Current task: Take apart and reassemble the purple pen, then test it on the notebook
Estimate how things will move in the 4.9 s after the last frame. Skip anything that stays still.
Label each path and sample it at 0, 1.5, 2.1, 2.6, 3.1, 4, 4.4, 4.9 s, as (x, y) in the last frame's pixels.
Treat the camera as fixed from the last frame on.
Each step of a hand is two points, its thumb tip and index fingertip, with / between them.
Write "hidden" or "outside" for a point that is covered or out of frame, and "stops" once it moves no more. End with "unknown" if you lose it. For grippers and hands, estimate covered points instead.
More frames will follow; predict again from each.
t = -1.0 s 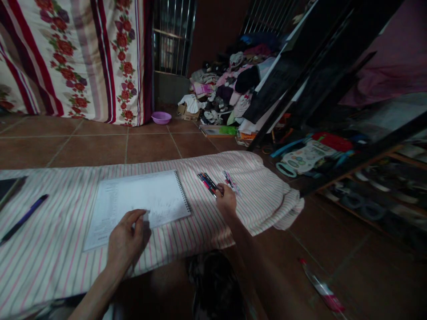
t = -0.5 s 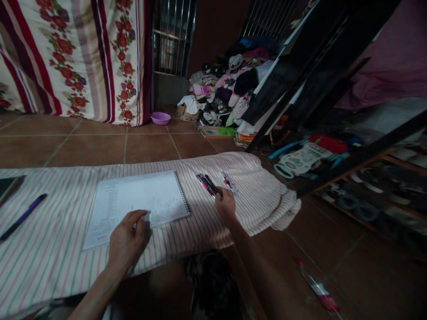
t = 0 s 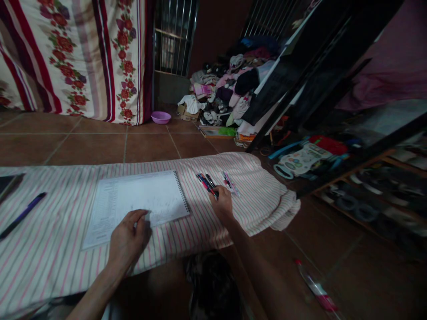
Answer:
purple pen: (23, 215) (23, 215) (23, 215) (33, 204) (32, 209) (118, 183) (131, 188) (139, 192)
left hand: (143, 217)/(148, 212) (144, 220)/(149, 216) (125, 218)/(136, 210) (23, 214)/(36, 207) (16, 219)/(18, 210) (118, 187)/(118, 180) (134, 189)/(131, 185) (148, 192)/(144, 188)
right hand: (212, 193)/(213, 190) (215, 196)/(215, 188) (205, 191)/(205, 185) (146, 197)/(145, 189) (151, 200)/(148, 194) (153, 195)/(150, 191) (152, 192)/(148, 191) (161, 185)/(158, 187)

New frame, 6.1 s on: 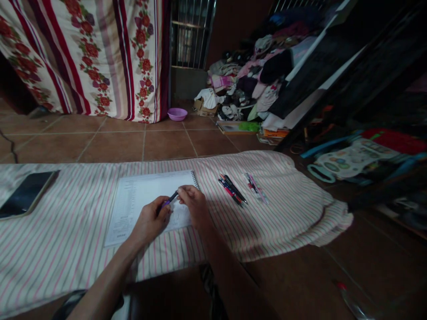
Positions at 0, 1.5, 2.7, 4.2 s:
right hand: (179, 189)/(178, 190) (175, 191)/(175, 194) (176, 192)/(173, 192) (187, 189)/(186, 188)

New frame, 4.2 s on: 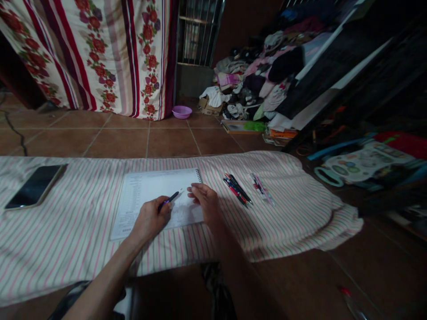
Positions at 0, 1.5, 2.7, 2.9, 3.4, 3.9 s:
right hand: (193, 187)/(192, 186) (193, 190)/(192, 186) (190, 190)/(186, 189) (182, 192)/(179, 194) stops

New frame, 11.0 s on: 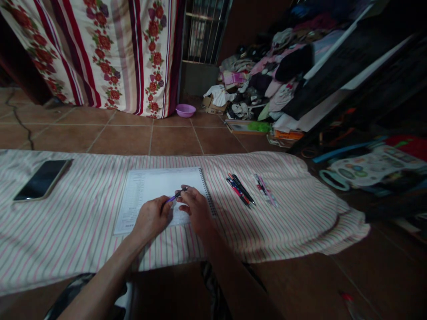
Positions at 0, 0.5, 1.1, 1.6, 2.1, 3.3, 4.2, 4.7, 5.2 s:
purple pen: (172, 199) (172, 199) (173, 199) (173, 200) (171, 202) (166, 205) (165, 205) stops
right hand: (182, 192)/(182, 189) (181, 193)/(181, 191) (181, 193)/(181, 195) (181, 193)/(183, 194) (184, 192)/(184, 188) (182, 192)/(182, 189) (182, 192)/(183, 187) (184, 191)/(185, 188) (189, 187)/(189, 184)

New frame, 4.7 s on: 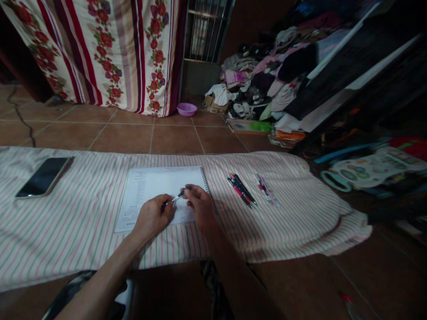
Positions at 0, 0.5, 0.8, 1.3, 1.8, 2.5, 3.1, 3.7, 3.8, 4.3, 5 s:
black pen grip section: (183, 191) (188, 189) (195, 186) (207, 181) (202, 185) (199, 187) (200, 189) (197, 187) (197, 187) (197, 187) hidden
thin white ink refill: hidden (178, 198) (181, 196) (179, 196) (178, 196) (178, 195) (178, 195) (180, 194) (180, 194) (181, 194) (192, 189)
right hand: (185, 190)/(186, 187) (191, 186)/(190, 183) (198, 183)/(198, 181) (209, 182)/(210, 178) (202, 187)/(200, 183) (199, 192)/(195, 190) (199, 187)/(196, 184) (178, 196)/(178, 201) (178, 196)/(179, 201) (180, 192)/(180, 200) (195, 185)/(195, 191)

